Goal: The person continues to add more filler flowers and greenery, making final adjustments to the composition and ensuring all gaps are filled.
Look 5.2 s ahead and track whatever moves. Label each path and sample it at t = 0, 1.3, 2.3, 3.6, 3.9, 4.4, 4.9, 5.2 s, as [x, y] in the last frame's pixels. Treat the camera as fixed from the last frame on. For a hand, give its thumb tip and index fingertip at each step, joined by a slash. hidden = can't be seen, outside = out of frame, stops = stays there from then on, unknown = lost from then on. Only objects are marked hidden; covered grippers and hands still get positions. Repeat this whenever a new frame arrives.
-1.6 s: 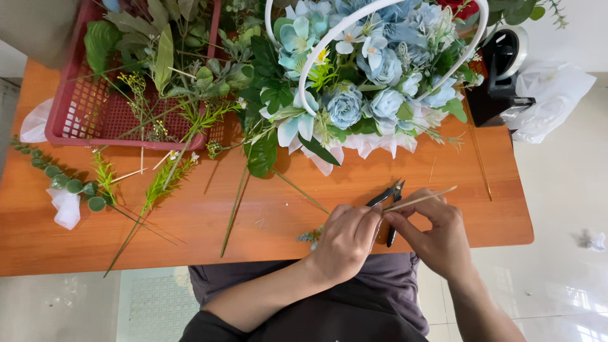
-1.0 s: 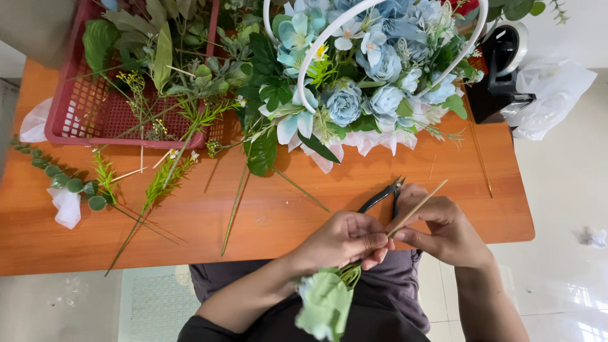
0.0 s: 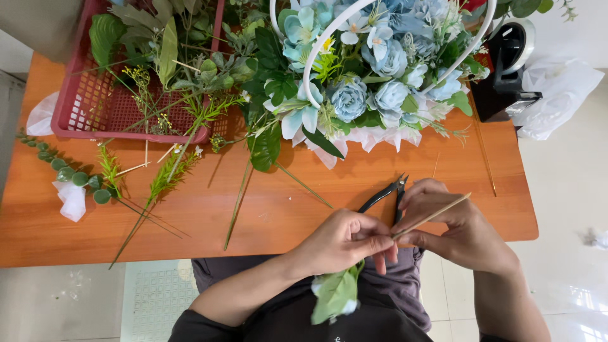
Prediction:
blue flower sprig with leaves on a wooden skewer: [353, 273] [346, 270] [349, 262] [349, 280] [359, 260] [365, 251] [360, 239] [358, 239]
left hand: [396, 242]/[391, 258] [380, 238]/[379, 253] [372, 224]/[375, 234] [391, 262]/[392, 268] [383, 224]/[385, 244] [392, 227]/[398, 236] [378, 216]/[385, 221] [378, 217]/[385, 219]
right hand: [400, 244]/[395, 235] [378, 231]/[384, 230] [372, 221]/[376, 218] [386, 266]/[384, 252] [380, 226]/[398, 222] [399, 224]/[398, 221] [533, 78]/[528, 87] [536, 80]/[535, 86]

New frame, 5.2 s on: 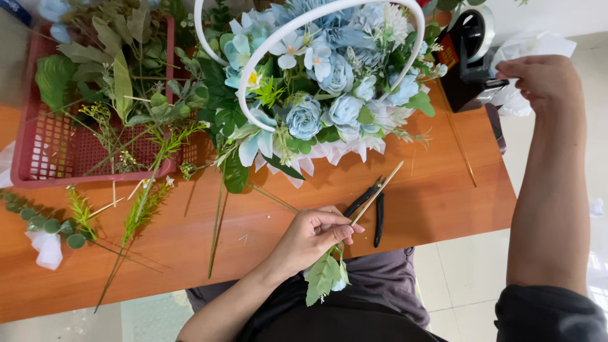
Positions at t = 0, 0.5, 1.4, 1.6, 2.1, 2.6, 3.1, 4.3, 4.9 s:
blue flower sprig with leaves on a wooden skewer: [335, 255] [334, 257] [359, 213] [358, 214] [358, 220] [357, 223] [334, 275] [342, 226] [345, 216]
piece of clear tape: [490, 72] [487, 94] [370, 208] [368, 208] [369, 210] hidden hidden [365, 227] [364, 208]
left hand: [353, 229]/[362, 230] [358, 231]/[364, 229] [359, 214]/[359, 215] [357, 215]/[357, 218] [357, 223]/[360, 213] [355, 224]/[356, 224] [364, 244]/[364, 242] [343, 232]/[344, 226] [340, 222]/[344, 218]
right hand: [500, 66]/[501, 71] [494, 88]/[496, 98] [367, 209]/[371, 214] [365, 209]/[373, 209] [371, 213]/[376, 222] [369, 224]/[381, 173] [369, 240]/[361, 232] [419, 186]/[410, 174] [362, 223]/[370, 222]

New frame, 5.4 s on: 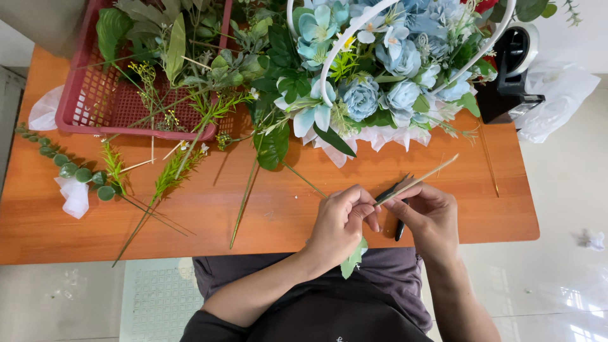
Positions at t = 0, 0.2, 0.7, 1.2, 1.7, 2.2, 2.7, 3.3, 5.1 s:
blue flower sprig with leaves on a wooden skewer: [369, 217] [357, 243] [370, 249] [391, 215] [390, 199] [390, 240] [383, 217] [388, 204] [439, 218]
left hand: [371, 200]/[377, 212] [374, 215]/[380, 222] [389, 225]/[400, 229] [398, 200]/[392, 195] [391, 190]/[395, 195] [396, 223]/[404, 219] [369, 206]/[389, 227] [392, 202]/[391, 208] [389, 225]/[392, 228]
right hand: [382, 203]/[390, 204] [379, 205]/[385, 205] [386, 218]/[398, 217] [401, 192]/[416, 204] [397, 192]/[409, 193] [395, 220]/[411, 218] [393, 218]/[406, 209] [389, 205]/[402, 200] [415, 233]/[394, 225]

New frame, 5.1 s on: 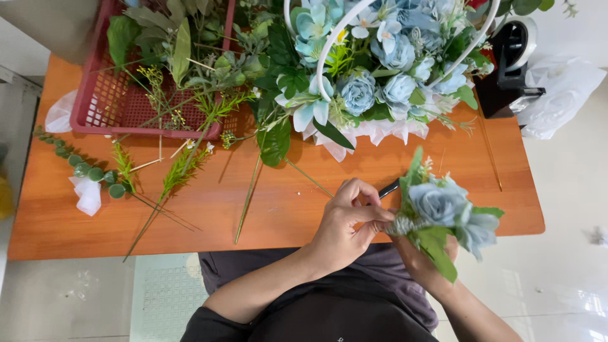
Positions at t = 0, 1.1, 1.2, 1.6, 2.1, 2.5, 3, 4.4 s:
blue flower sprig with leaves on a wooden skewer: [442, 211] [437, 90] [427, 89] [462, 91] [423, 89] [446, 77] [456, 66] [414, 92]
white-handled basket of blue flowers: [376, 65] [376, 65] [376, 65] [376, 65] [385, 51] stops
left hand: [390, 216]/[393, 219] [380, 157]/[367, 137] [378, 154]/[366, 137] [363, 148]/[354, 132] [356, 141]/[346, 122] [359, 142]/[347, 121] [365, 145]/[347, 121] [374, 149]/[357, 117]
right hand: [419, 229]/[398, 221] [364, 84]/[368, 83] [364, 84]/[369, 87] [376, 78]/[386, 79] [362, 83]/[377, 84] [376, 90]/[388, 84] [386, 62]/[393, 67] [388, 98]/[388, 91]

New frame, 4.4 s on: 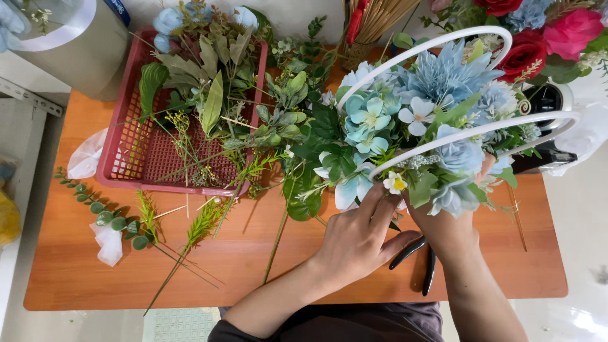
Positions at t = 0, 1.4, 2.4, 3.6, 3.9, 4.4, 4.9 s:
blue flower sprig with leaves on a wooden skewer: [451, 166] [435, 160] [416, 152] [426, 155] [425, 148] [457, 170] [456, 170]
white-handled basket of blue flowers: [425, 125] [425, 124] [425, 122] [437, 128] [431, 127] [441, 153] [442, 151]
left hand: [415, 234]/[398, 198] [415, 232]/[392, 202] [413, 230]/[396, 202] [365, 200]/[359, 171] [382, 176]/[393, 169] [445, 244]/[445, 241] [431, 237]/[431, 229]
right hand: [420, 163]/[422, 157] [401, 169]/[416, 150] [408, 166]/[431, 138] [430, 203]/[417, 189] [397, 177]/[403, 178] [441, 199]/[454, 195] [455, 195]/[457, 197]

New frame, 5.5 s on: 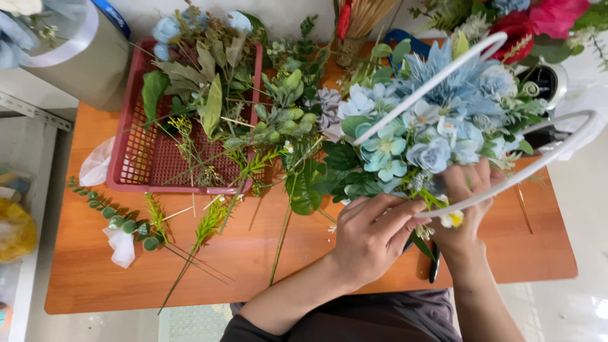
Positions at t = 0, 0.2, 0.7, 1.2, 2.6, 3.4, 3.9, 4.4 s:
blue flower sprig with leaves on a wooden skewer: [439, 152] [446, 151] [444, 152] [445, 153] [438, 154] [422, 156] [425, 152] [429, 159]
left hand: [425, 216]/[423, 207] [424, 215]/[422, 205] [419, 212]/[420, 205] [420, 214]/[418, 204] [413, 204]/[409, 195] [397, 156]/[392, 152] [371, 179]/[356, 157] [440, 246]/[439, 226]
right hand: [420, 188]/[440, 181] [427, 180]/[435, 190] [444, 171]/[453, 169] [420, 177]/[429, 183] [434, 195]/[450, 177] [418, 174]/[418, 157] [460, 186]/[444, 185] [482, 185]/[462, 186]

